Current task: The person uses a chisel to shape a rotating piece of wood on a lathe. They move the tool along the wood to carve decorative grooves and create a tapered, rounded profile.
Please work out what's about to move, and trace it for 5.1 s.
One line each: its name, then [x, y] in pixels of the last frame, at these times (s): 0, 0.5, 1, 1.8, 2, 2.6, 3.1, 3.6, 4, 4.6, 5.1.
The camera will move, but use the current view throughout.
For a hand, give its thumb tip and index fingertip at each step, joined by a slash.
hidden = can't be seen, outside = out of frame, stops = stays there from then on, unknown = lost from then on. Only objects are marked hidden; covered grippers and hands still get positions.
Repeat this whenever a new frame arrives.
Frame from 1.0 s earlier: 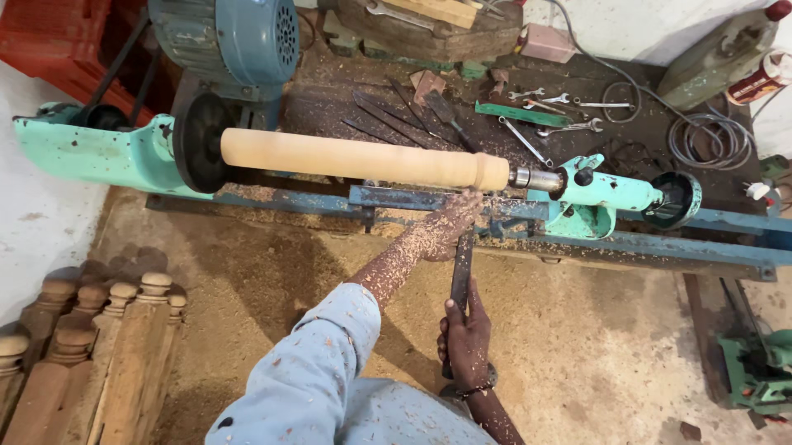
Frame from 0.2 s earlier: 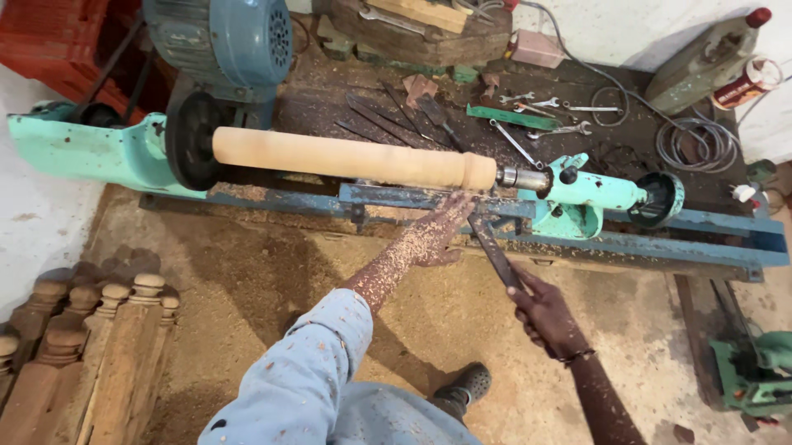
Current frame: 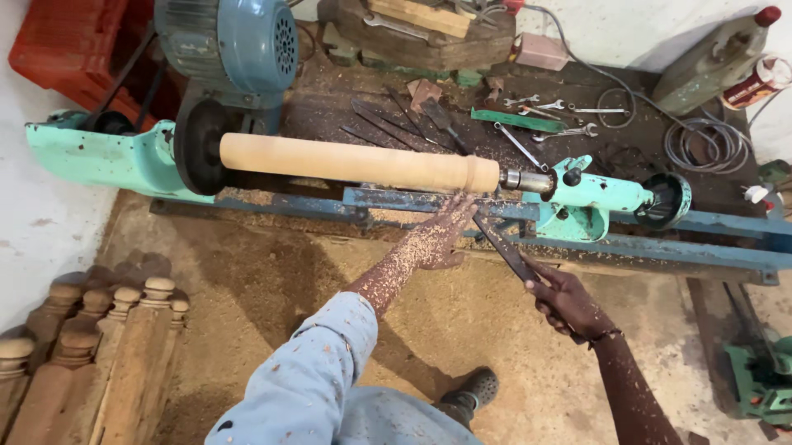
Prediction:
long flat metal chisel: [515, 261] [495, 277] [469, 282] [497, 269] [503, 263] [503, 260] [483, 269] [505, 253] [489, 273] [452, 283] [487, 272]
right hand: [526, 286]/[522, 255] [496, 298]/[501, 273] [463, 304]/[478, 278] [498, 295]/[501, 267] [510, 288]/[512, 261] [509, 286]/[511, 261] [486, 297]/[492, 270] [517, 279]/[517, 249] [490, 298]/[496, 271] [443, 304]/[463, 277] [486, 297]/[492, 269]

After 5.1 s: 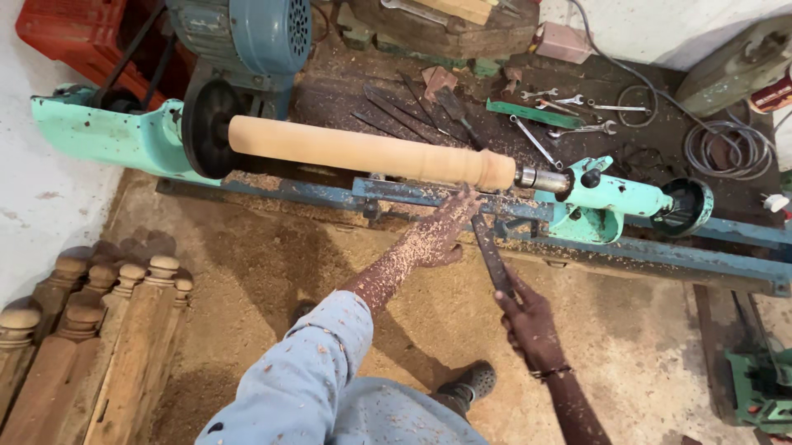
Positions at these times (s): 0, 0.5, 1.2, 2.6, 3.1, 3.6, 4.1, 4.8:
long flat metal chisel: [497, 271] [520, 251] [518, 251] [508, 288] [533, 277] [521, 278] [519, 278] [534, 272]
left hand: [457, 248]/[477, 198] [463, 247]/[474, 194] [456, 247]/[469, 193] [482, 265]/[508, 215] [485, 264]/[508, 214] [484, 262]/[511, 211] [484, 262]/[513, 212] [482, 263]/[506, 211]
right hand: [495, 297]/[503, 268] [528, 274]/[526, 245] [527, 272]/[526, 246] [505, 316]/[521, 292] [544, 305]/[548, 278] [525, 308]/[530, 284] [523, 308]/[530, 285] [544, 298]/[545, 275]

